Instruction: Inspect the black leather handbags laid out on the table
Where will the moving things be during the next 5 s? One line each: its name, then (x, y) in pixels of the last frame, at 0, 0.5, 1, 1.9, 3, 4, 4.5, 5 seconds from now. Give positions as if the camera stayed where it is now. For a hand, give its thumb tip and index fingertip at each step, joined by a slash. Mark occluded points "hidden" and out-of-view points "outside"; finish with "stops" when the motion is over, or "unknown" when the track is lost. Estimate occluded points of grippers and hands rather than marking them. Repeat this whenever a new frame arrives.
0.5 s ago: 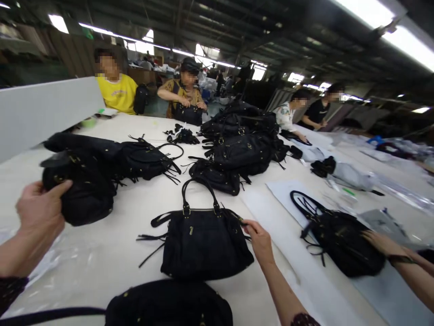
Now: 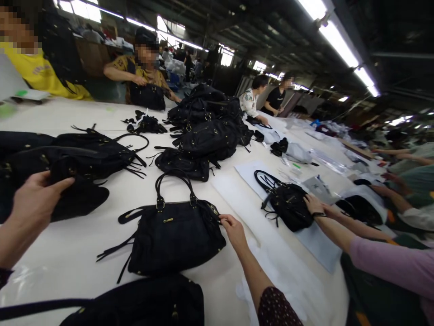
small black handbag with gold logo plate: (176, 235) (175, 237) (174, 237) (174, 237) (171, 234) (192, 243) stops
black leather handbag with front zip pocket and buckles: (27, 191) (85, 188) (86, 211) (86, 211) (86, 211) (13, 233) outside outside
right hand: (222, 220)/(219, 217) (221, 212)/(220, 211) (216, 218)/(217, 210) (210, 213)/(212, 207) (186, 207)/(180, 202) unknown

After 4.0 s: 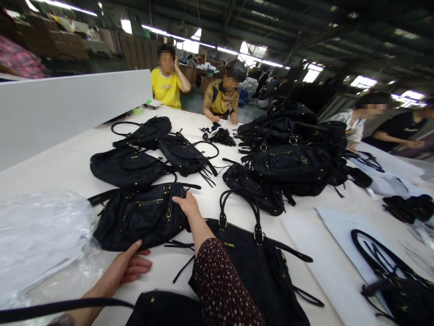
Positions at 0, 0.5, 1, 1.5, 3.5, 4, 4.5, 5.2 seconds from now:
black leather handbag with front zip pocket and buckles: (166, 310) (166, 310) (166, 310) (166, 310) (166, 310) (166, 310) outside outside
black leather handbag with front zip pocket and buckles: (141, 216) (149, 233) (167, 249) outside hidden hidden (155, 286) (147, 285)
left hand: (143, 240)/(148, 251) (146, 247)/(147, 255) (144, 257)/(147, 250) (142, 222)/(160, 229) unknown

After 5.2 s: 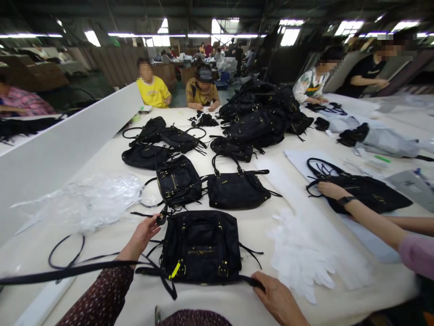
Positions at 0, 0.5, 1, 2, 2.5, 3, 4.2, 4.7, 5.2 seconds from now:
black leather handbag with front zip pocket and buckles: (201, 245) (194, 247) (199, 245) (198, 246) (198, 252) (203, 254) (205, 249) (202, 247) (198, 245)
right hand: (258, 286)/(251, 283) (267, 279)/(262, 273) (270, 282)/(268, 272) (262, 267)/(263, 265) (272, 261)/(271, 261) (270, 261)/(273, 253) (264, 259)/(266, 252) unknown

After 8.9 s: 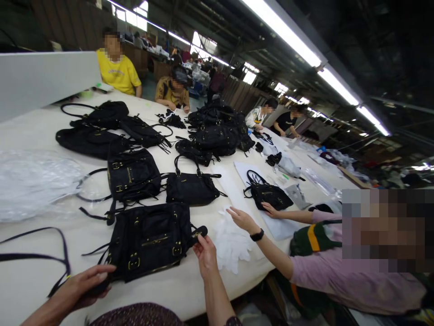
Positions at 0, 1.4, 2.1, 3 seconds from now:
black leather handbag with front zip pocket and buckles: (151, 238) (147, 235) (142, 242) (145, 233)
right hand: (199, 234)/(199, 234) (193, 232)/(196, 229) (196, 247)/(198, 244) (171, 259)/(167, 265)

